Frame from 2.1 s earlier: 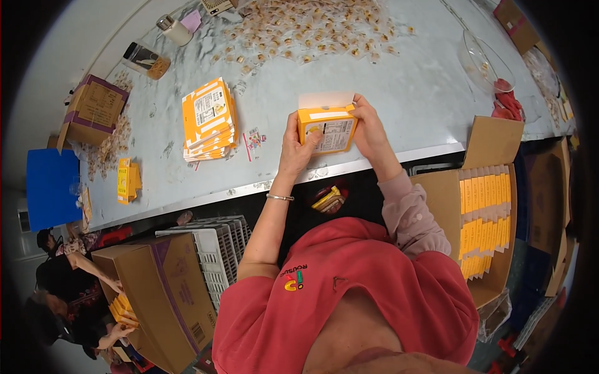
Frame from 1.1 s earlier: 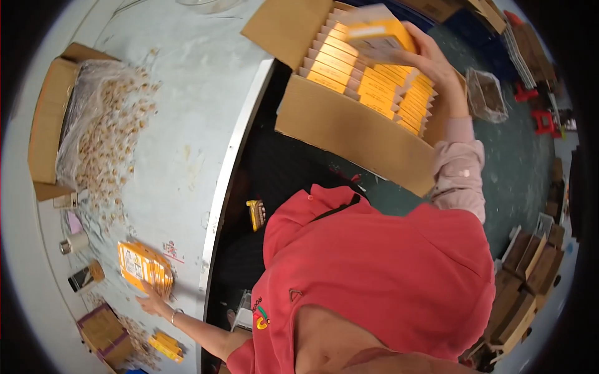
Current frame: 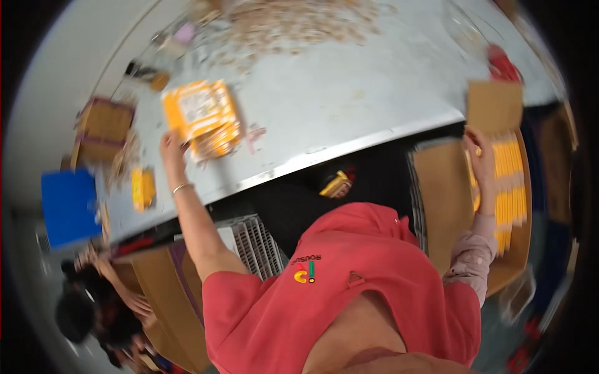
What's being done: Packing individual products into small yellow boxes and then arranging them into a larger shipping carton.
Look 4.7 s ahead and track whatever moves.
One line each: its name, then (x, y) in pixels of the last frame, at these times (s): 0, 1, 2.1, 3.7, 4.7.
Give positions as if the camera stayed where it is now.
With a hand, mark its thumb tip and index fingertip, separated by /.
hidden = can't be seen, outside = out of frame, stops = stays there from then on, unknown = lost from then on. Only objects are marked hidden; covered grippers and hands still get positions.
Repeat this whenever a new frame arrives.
yellow product box: hidden (472, 250) (484, 177) hidden hidden
yellow product box: (197, 108) (212, 117) stops
left hand: (174, 130)/(177, 132) (316, 78)/(317, 65) (474, 197)/(482, 166) (401, 160)/(401, 152) (391, 143)/(389, 138)
right hand: (468, 138)/(469, 128) (466, 250)/(474, 239) (503, 206)/(508, 190) (517, 219)/(510, 217) (516, 200)/(515, 204)

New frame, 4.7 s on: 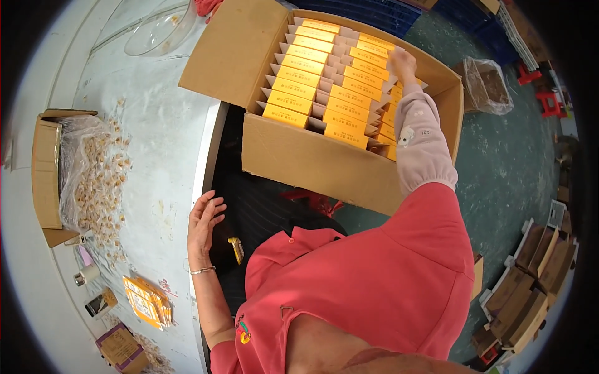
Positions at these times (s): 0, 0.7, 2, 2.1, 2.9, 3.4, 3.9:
left hand: (213, 202)/(215, 193) (212, 217)/(212, 203) (170, 249)/(170, 235) (167, 247)/(166, 232) (258, 125)/(247, 108) (283, 140)/(276, 120) (226, 162)/(221, 141)
right hand: (391, 53)/(396, 55) (389, 94)/(391, 95) (411, 47)/(410, 50) (420, 61)/(419, 65) (391, 84)/(394, 79) (381, 75)/(382, 77) (394, 84)/(396, 80)

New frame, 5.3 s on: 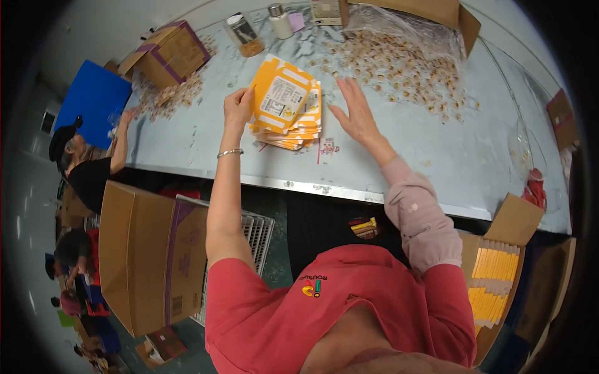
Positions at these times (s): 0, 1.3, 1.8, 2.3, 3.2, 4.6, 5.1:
yellow product box: (280, 95) (385, 137) (385, 146) (385, 154) (348, 148) stops
left hand: (252, 91)/(253, 92) (370, 126)/(369, 115) (370, 119)/(372, 121) (382, 155)/(375, 138) (332, 127)/(331, 120) (379, 30)/(378, 26) (372, 41)/(370, 30)
right hand: (331, 104)/(337, 80) (418, 126)/(425, 107) (406, 133)/(403, 130) (412, 146)/(410, 134) (432, 72)/(438, 70) (431, 49)/(429, 43) (442, 41)/(440, 37)

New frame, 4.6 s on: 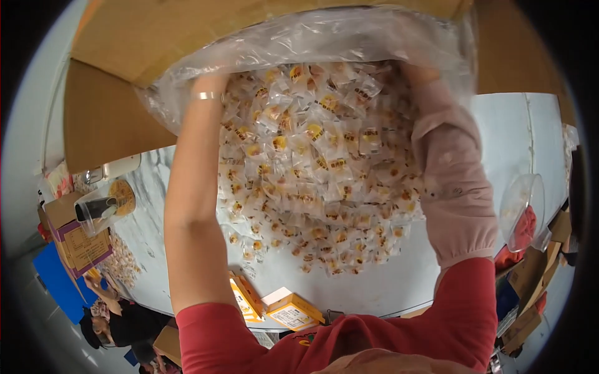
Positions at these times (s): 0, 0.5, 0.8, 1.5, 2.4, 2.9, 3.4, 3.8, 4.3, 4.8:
yellow product box: (293, 311) (293, 311) (293, 311) (293, 311) (301, 319) (302, 346) (302, 346) (302, 346) (302, 346) (295, 323)
clear plastic liner bag: (314, 42) (311, 84) (187, 84) hidden hidden hidden hidden hidden outside outside
handful of wrapped candies: hidden hidden hidden hidden (368, 273) (375, 287) (404, 274) stops
left hand: (247, 47)/(242, 31) (244, 88)/(230, 59) (253, 66)/(243, 41) (274, 283)/(280, 248) (309, 316)/(303, 298) (366, 299)/(362, 287) (370, 293)/(370, 283) (389, 288)/(395, 278) (316, 326)/(303, 317) (299, 313)/(286, 303)
right hand: (370, 45)/(361, 28) (404, 45)/(395, 29) (392, 14)/(387, 5) (328, 236)/(345, 215) (356, 262)/(358, 249) (388, 275)/(397, 270) (407, 269)/(410, 258) (471, 278)/(470, 262) (365, 243)/(369, 233) (326, 285)/(323, 275)

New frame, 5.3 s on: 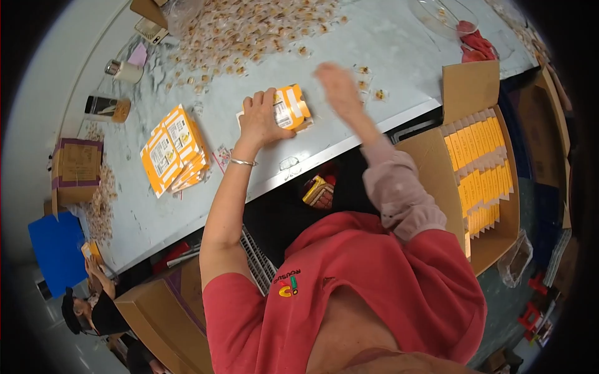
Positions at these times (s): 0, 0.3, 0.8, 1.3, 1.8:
yellow product box: (278, 110) (321, 97) (300, 72) (396, 98) (420, 113)
handful of wrapped candies: (361, 86) (347, 92) hidden hidden hidden
left hand: (290, 134)/(274, 90) (331, 126)/(316, 81) (326, 93)/(275, 61) (352, 63)/(342, 50) (386, 61)/(380, 48)
right hand: (315, 78)/(316, 73) (342, 82)/(343, 76) (335, 69)/(350, 40) (396, 75)/(392, 72) (414, 93)/(418, 80)

